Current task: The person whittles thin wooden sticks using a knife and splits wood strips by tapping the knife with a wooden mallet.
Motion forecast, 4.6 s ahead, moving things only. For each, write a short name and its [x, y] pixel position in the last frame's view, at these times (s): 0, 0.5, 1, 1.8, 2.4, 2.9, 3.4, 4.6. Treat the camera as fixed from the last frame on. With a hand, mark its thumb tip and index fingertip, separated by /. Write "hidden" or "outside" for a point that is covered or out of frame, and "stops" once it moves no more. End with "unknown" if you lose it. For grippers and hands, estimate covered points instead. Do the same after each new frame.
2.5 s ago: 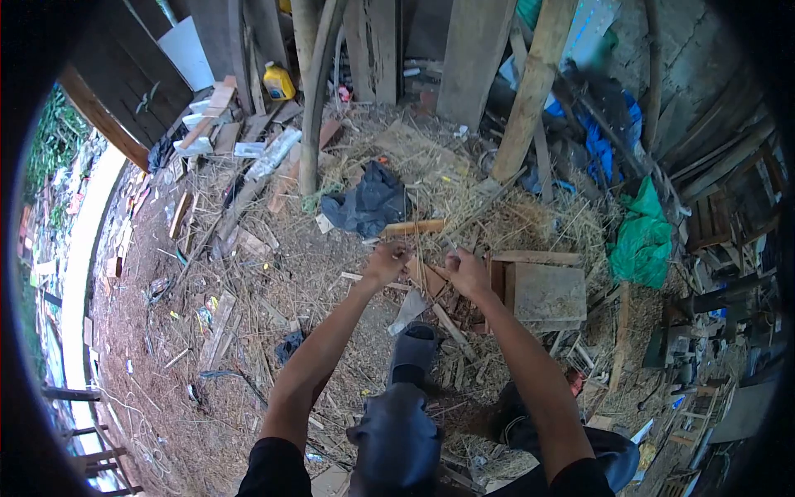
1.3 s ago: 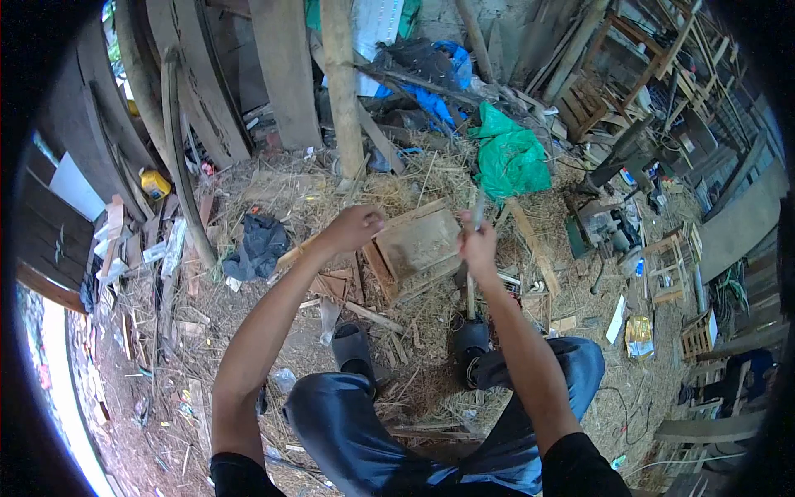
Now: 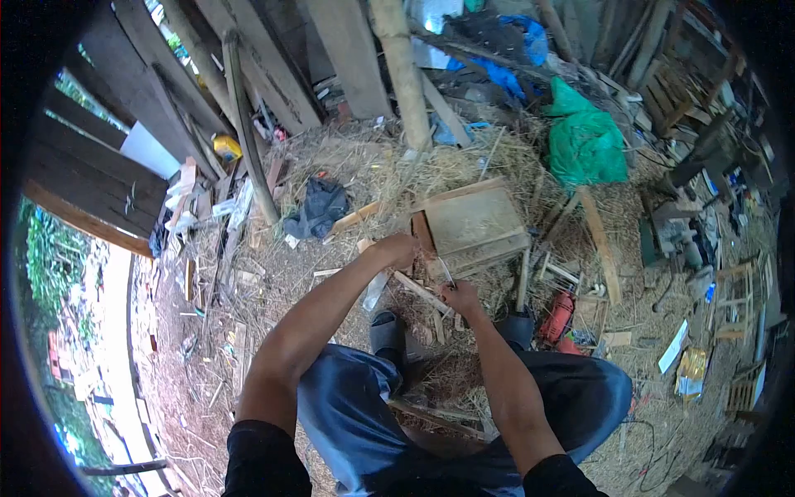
knife with dark handle: [447, 275] [418, 281] [391, 259] [427, 212] [474, 180] [427, 160] [491, 169] [471, 149]
pale flat wood strip: [422, 293] [422, 293] [398, 280] [418, 202] [470, 194] [451, 196] [398, 220] [486, 173]
thin whittled stick: hidden [370, 249] [358, 238] [401, 242] hidden hidden hidden hidden
left hand: [410, 255]/[418, 249] [390, 297]/[392, 298] [372, 264]/[375, 265] [394, 215]/[401, 209] [366, 228]/[368, 227] [415, 211]/[402, 205] [397, 193]/[394, 196] [486, 134]/[492, 146]
right hand: [440, 285]/[444, 295] [414, 297]/[417, 290] [385, 272]/[395, 272] [419, 227]/[432, 229] [466, 192]/[474, 193] [426, 168]/[432, 172] [486, 166]/[483, 166] [537, 251]/[541, 246]

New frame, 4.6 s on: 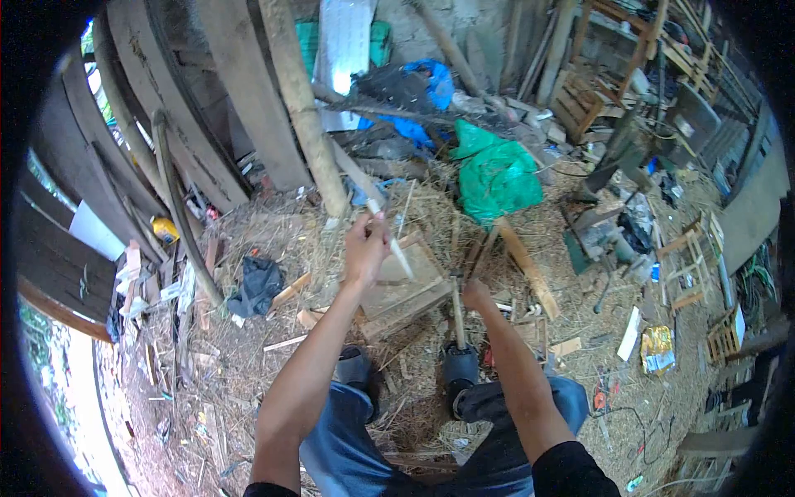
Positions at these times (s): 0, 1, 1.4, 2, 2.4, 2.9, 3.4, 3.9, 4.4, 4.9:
knife with dark handle: [369, 229] [365, 245] [382, 258] [356, 251] [351, 251] [356, 249] [338, 235] [338, 270] [382, 252] [330, 230]
wooden-handled mallet: [458, 314] [491, 209] [448, 237] [414, 237] [418, 234] [413, 238] [411, 242] [401, 254] [428, 250] [433, 231]
pale flat wood strip: [391, 241] [371, 227] [404, 253] [393, 277] [390, 262] [384, 258] [377, 264] [361, 248] [398, 219] [422, 242]
left hand: [379, 213]/[387, 221] [380, 242]/[378, 235] [397, 258]/[391, 254] [361, 226]/[381, 236] [379, 242]/[380, 234] [377, 239]/[384, 229] [356, 224]/[354, 220] [344, 225]/[347, 227] [394, 262]/[387, 257] [333, 249]/[326, 244]
right hand: [462, 293]/[466, 287] [470, 209]/[472, 227] [418, 239]/[427, 248] [388, 256]/[394, 248] [386, 252]/[397, 236] [383, 251]/[396, 238] [382, 258]/[392, 244] [372, 264]/[380, 255] [404, 239]/[406, 244] [418, 221]/[420, 232]

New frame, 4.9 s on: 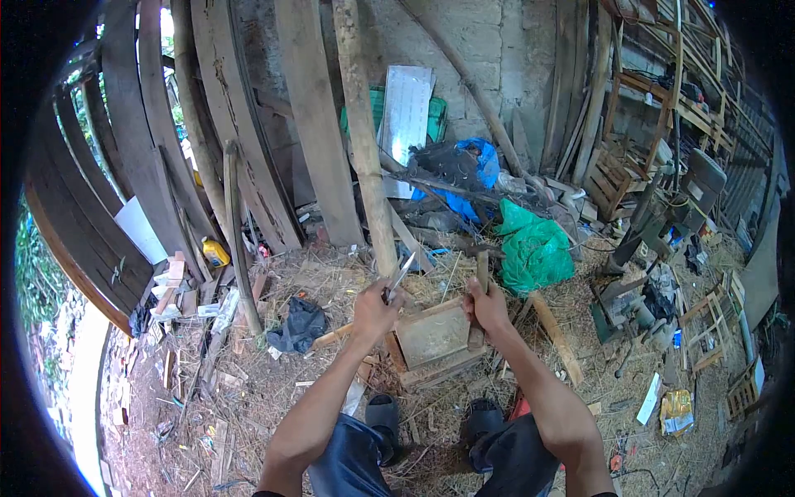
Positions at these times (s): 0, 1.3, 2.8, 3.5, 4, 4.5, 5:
knife with dark handle: [399, 278] [419, 276] [426, 293] [422, 296] [423, 299] [432, 313] [427, 308]
wooden-handled mallet: [481, 291] [460, 299] [456, 306] [453, 308] [454, 309] [455, 316] [457, 315]
pale flat wood strip: [472, 298] [433, 314] [431, 316] stops
left hand: [399, 294]/[393, 290] [418, 292]/[422, 289] [420, 301]/[427, 297] [402, 302]/[415, 288] [401, 305]/[421, 292] [398, 318]/[425, 305] [395, 317]/[426, 301]
right hand: [470, 280]/[470, 290] [445, 302]/[454, 294] [436, 301]/[447, 298] [431, 307]/[446, 299] [433, 308]/[444, 298] [433, 319]/[444, 305] [433, 317]/[445, 307]

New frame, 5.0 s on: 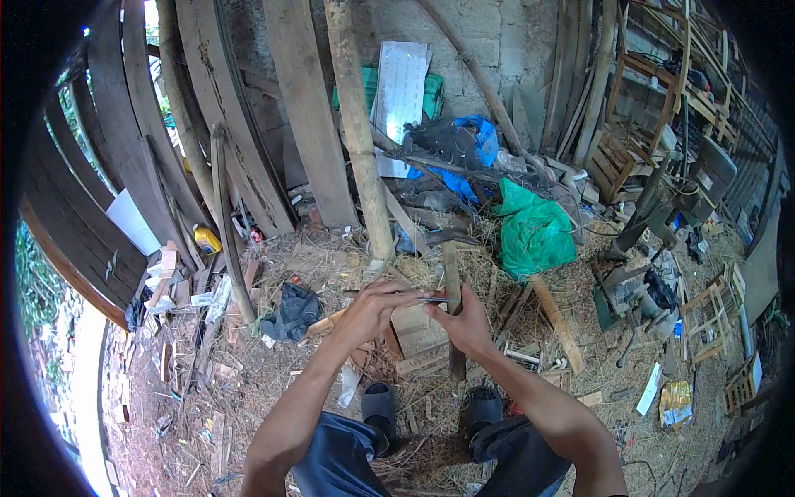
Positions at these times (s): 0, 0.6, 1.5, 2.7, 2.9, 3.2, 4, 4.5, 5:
knife with dark handle: [422, 299] [425, 299] [418, 295] [414, 293] [404, 291] [394, 287] stops
wooden-handled mallet: [455, 306] [454, 307] [457, 305] [457, 303] [459, 302] [468, 304] [439, 284] [443, 264] [444, 271]
left hand: [388, 309]/[421, 292] [388, 309]/[418, 294] [393, 304]/[419, 290] [394, 305]/[418, 288] [400, 305]/[420, 288] [407, 295]/[420, 281] [399, 291]/[413, 280] stops
right hand: [429, 308]/[442, 297] [428, 308]/[441, 296] [430, 306]/[445, 293] [430, 304]/[443, 292] [433, 301]/[447, 291] [451, 291]/[452, 287] [440, 303]/[450, 305] [446, 293]/[454, 291] [448, 299]/[457, 297]

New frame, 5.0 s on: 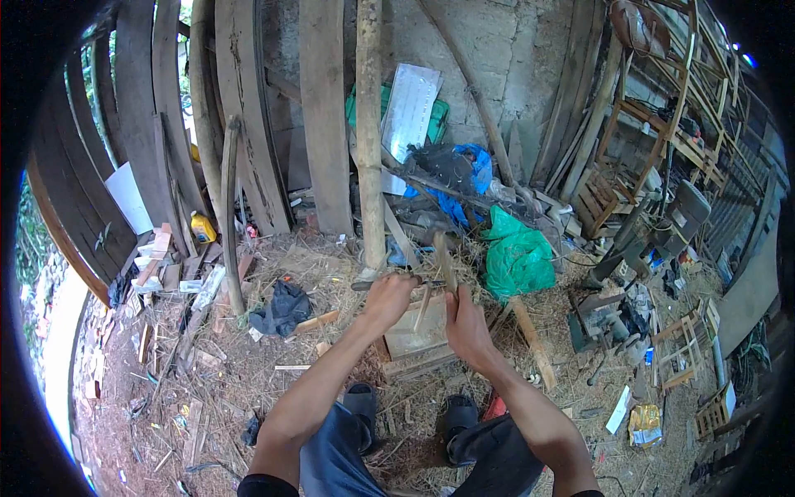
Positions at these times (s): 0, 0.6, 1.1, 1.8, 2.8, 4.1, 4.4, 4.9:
knife with dark handle: [395, 285] [395, 287] [402, 292] [398, 291] [405, 311] [398, 317] [403, 320] [396, 320]
wooden-handled mallet: [447, 273] [437, 288] [448, 290] [471, 267] [477, 283] [433, 330] [430, 334] [425, 326]
pale flat wood strip: [422, 308] [426, 307] [427, 306] [418, 303] [435, 307] [434, 295] [432, 302] [416, 293]
left hand: [404, 290]/[416, 281] [401, 294]/[396, 285] [406, 299]/[400, 291] [399, 296]/[394, 290] [405, 318]/[399, 309] [395, 321]/[397, 310] [403, 326]/[402, 319] [395, 320]/[397, 318]
right hand: [449, 296]/[456, 296] [442, 305]/[449, 303] [451, 307]/[458, 305] [463, 289]/[469, 286] [471, 298]/[474, 302] [427, 335]/[432, 338] [428, 339]/[434, 340] [420, 333]/[427, 334]

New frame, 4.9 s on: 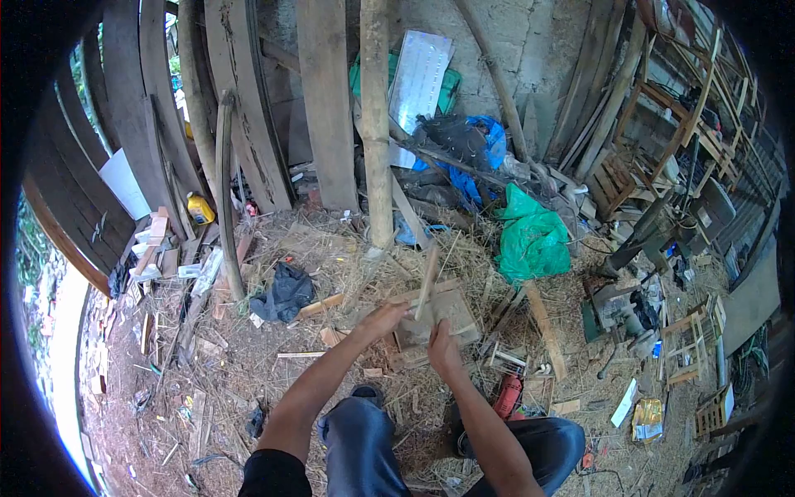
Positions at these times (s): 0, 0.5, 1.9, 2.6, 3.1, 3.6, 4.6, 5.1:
knife with dark handle: [405, 311] [401, 315] [401, 317] [422, 302] [439, 281] [469, 258] [461, 294] [473, 298]
wooden-handled mallet: [437, 318] [421, 324] [419, 336] [488, 323] [482, 381] stops
pale flat wood strip: [427, 281] [411, 293] [418, 292] [409, 264] [386, 243] [375, 225] [456, 270] [391, 261]
left hand: [404, 311]/[407, 308] [398, 323]/[394, 321] [417, 317]/[409, 303] [437, 298]/[431, 296] [439, 262]/[436, 266] [423, 211]/[431, 219] [463, 279]/[453, 276] [408, 282]/[405, 280]
right hand: [433, 328]/[440, 328] [423, 335]/[429, 334] [421, 340]/[428, 341] [478, 333]/[493, 331] [424, 317]/[429, 310] [477, 294]/[488, 284] [466, 320]/[471, 312] [464, 311]/[475, 310]

